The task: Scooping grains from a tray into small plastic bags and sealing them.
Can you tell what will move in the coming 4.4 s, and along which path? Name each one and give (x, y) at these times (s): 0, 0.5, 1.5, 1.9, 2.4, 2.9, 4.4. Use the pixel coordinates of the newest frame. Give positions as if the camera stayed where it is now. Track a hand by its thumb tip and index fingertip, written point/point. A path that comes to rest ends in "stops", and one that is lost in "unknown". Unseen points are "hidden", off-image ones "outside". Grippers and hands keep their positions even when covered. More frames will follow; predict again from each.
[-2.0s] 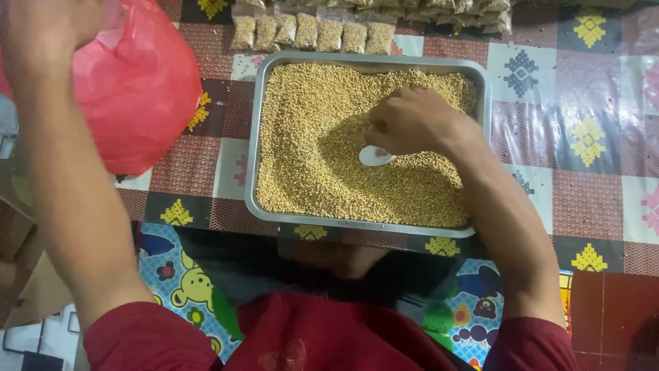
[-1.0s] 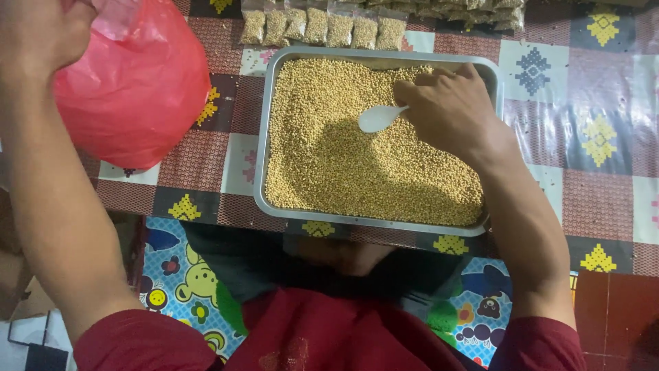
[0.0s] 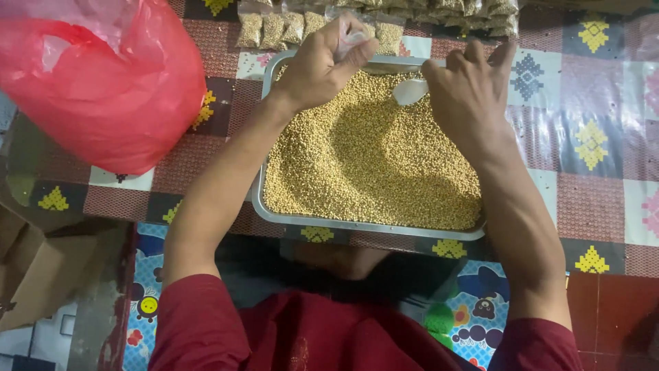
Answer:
white plastic spoon: (415, 91) (427, 90) (461, 103) (436, 114) (410, 127) (422, 100) hidden
small clear zip bag: (351, 39) (377, 81) (387, 100) (386, 65) (373, 67) (361, 76) (380, 99)
left hand: (372, 47)/(367, 48) (381, 57)/(378, 45) (386, 107)/(392, 83) (386, 73)/(401, 44) (393, 93)/(390, 43) (384, 99)/(385, 50) (402, 117)/(399, 63)
right hand: (432, 75)/(435, 77) (442, 72)/(448, 75) (488, 91)/(487, 97) (451, 104)/(454, 111) (419, 133)/(403, 128) (451, 98)/(439, 85) (392, 94)/(396, 88)

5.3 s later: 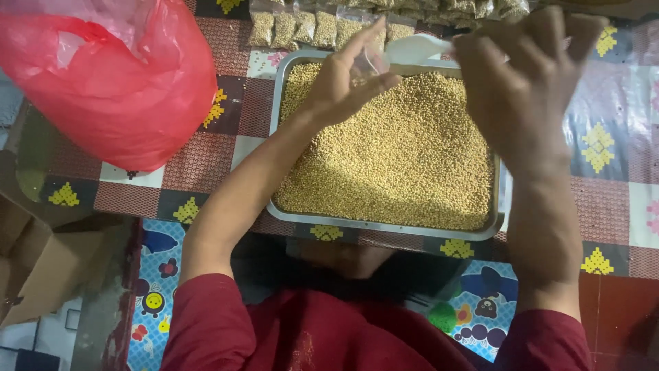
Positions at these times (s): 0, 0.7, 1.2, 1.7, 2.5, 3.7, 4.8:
white plastic spoon: (426, 47) (444, 113) (423, 128) (442, 83) hidden (419, 111) (409, 151)
small clear zip bag: (370, 62) (368, 49) (375, 58) (379, 88) (394, 98) (373, 57) (381, 59)
left hand: (394, 76)/(383, 16) (382, 65)/(386, 8) (385, 82)/(393, 41) (402, 106)/(401, 74) (413, 106)/(409, 88) (390, 76)/(389, 30) (391, 74)/(398, 36)
right hand: (449, 18)/(464, 42) (458, 100)/(459, 101) (441, 128)/(428, 119) (472, 81)/(468, 67) (405, 89)/(418, 90) (437, 102)/(439, 97) (435, 141)/(429, 130)

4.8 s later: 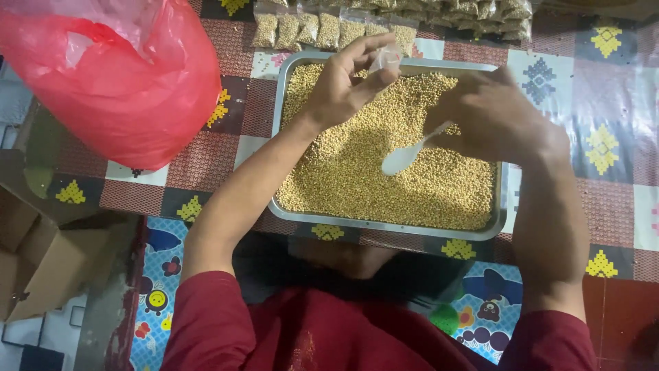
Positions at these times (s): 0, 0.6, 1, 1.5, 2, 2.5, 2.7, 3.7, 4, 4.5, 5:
small clear zip bag: (383, 62) (392, 84) (390, 85) (390, 79) (392, 72) (400, 65) (401, 63) (393, 73) (393, 75) (393, 78) (391, 81)
left hand: (393, 76)/(400, 39) (401, 109)/(405, 93) (402, 100)/(396, 89) (401, 91)/(405, 70) (399, 88)/(409, 62) (404, 93)/(407, 69) (404, 94)/(394, 90) (395, 77)/(403, 63) (391, 72)/(402, 68) (390, 73)/(397, 76) (397, 81)/(401, 77)
right hand: (436, 143)/(431, 132) (408, 87)/(419, 83) (424, 97)/(407, 83) (411, 97)/(394, 83) (408, 69)/(419, 48) (414, 63)/(419, 60) (416, 61)/(419, 57) (408, 66)/(414, 60) (404, 70)/(413, 63) (404, 71)/(415, 70) (402, 75)/(412, 70)

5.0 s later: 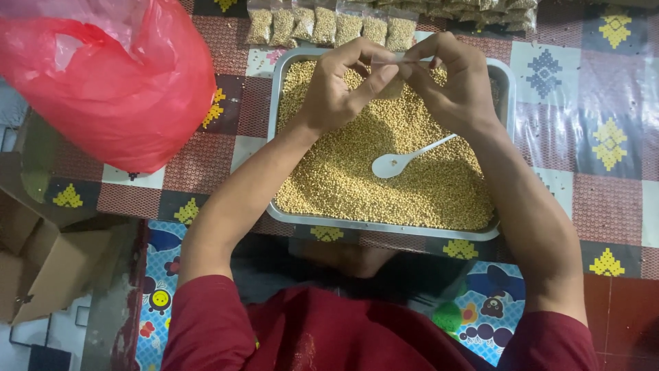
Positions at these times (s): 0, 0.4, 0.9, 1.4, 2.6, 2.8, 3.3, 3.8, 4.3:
small clear zip bag: (388, 77) (390, 75) (391, 69) (392, 78) (443, 23) (438, 30) (429, 32) stops
left hand: (394, 78)/(398, 73) (392, 69)/(389, 71) (384, 62)/(392, 60) (394, 77)/(394, 70) (239, 15)/(241, 8) (176, 1)/outside (110, 55)/(99, 30) (114, 69)/(120, 54) (108, 63)/(113, 38)
right hand: (401, 70)/(411, 65) (395, 75)/(405, 65) (406, 64)/(414, 57) (400, 71)/(411, 67) (462, 24)/(466, 7) (474, 18)/(471, 2) (409, 72)/(423, 49) (424, 51)/(430, 38) (426, 152)/(417, 138)

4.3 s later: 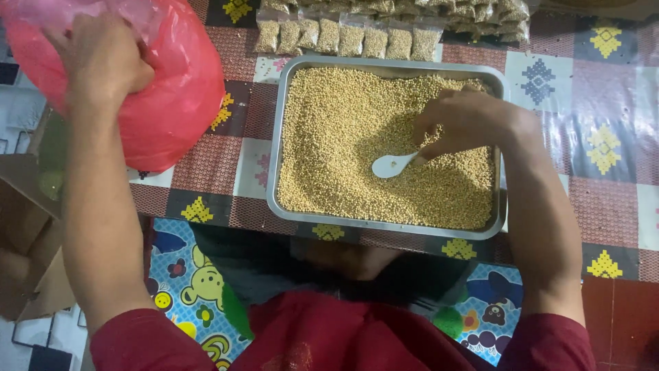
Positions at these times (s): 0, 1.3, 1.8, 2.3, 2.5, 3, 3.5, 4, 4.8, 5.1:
white plastic spoon: (403, 161) (441, 99) (412, 129) (435, 100) (442, 81) (424, 86) (419, 87) (416, 83) (440, 81) (419, 125)
small clear zip bag: hidden (383, 63) (386, 71) (379, 87) (380, 93) (378, 104) (377, 111) (382, 109) (384, 94) (379, 88)
left hand: (128, 72)/(134, 50) (383, 70)/(384, 65) (383, 74)/(385, 77) (379, 83)/(389, 81) (381, 86)/(394, 86) (387, 99)/(396, 96) (389, 107)/(395, 107) (391, 106)/(393, 105) (383, 96)/(388, 92) (376, 85)/(389, 88)
right hand: (424, 155)/(416, 142) (465, 78)/(467, 87) (433, 128)/(416, 122) (473, 95)/(466, 81) (476, 87)/(475, 66) (450, 80)/(451, 66) (449, 61)/(447, 66) (461, 61)/(445, 61) (468, 43)/(477, 61) (441, 103)/(435, 106)

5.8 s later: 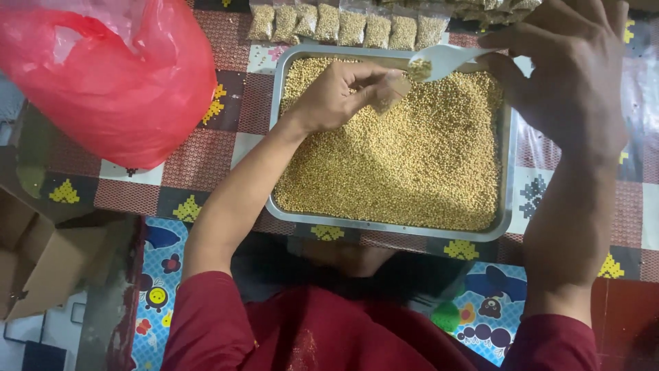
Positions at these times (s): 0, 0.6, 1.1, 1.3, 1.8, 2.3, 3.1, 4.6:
white plastic spoon: (451, 59) (435, 118) (403, 159) stops
small clear zip bag: (390, 91) (389, 75) (388, 83) (391, 79) (392, 85) (390, 83) (392, 83) hidden
left hand: (393, 93)/(405, 78) (389, 78)/(401, 70) (389, 83)/(394, 71) (389, 83)/(394, 81) (386, 80)/(387, 87) (385, 75)/(394, 81) (388, 81)/(385, 85) outside
right hand: (478, 56)/(485, 34) (462, 100)/(456, 97) (409, 92)/(415, 74) (409, 82)/(415, 72) (408, 81)/(412, 76) (405, 80)/(412, 77) (404, 83)/(413, 76) (394, 76)/(395, 57)

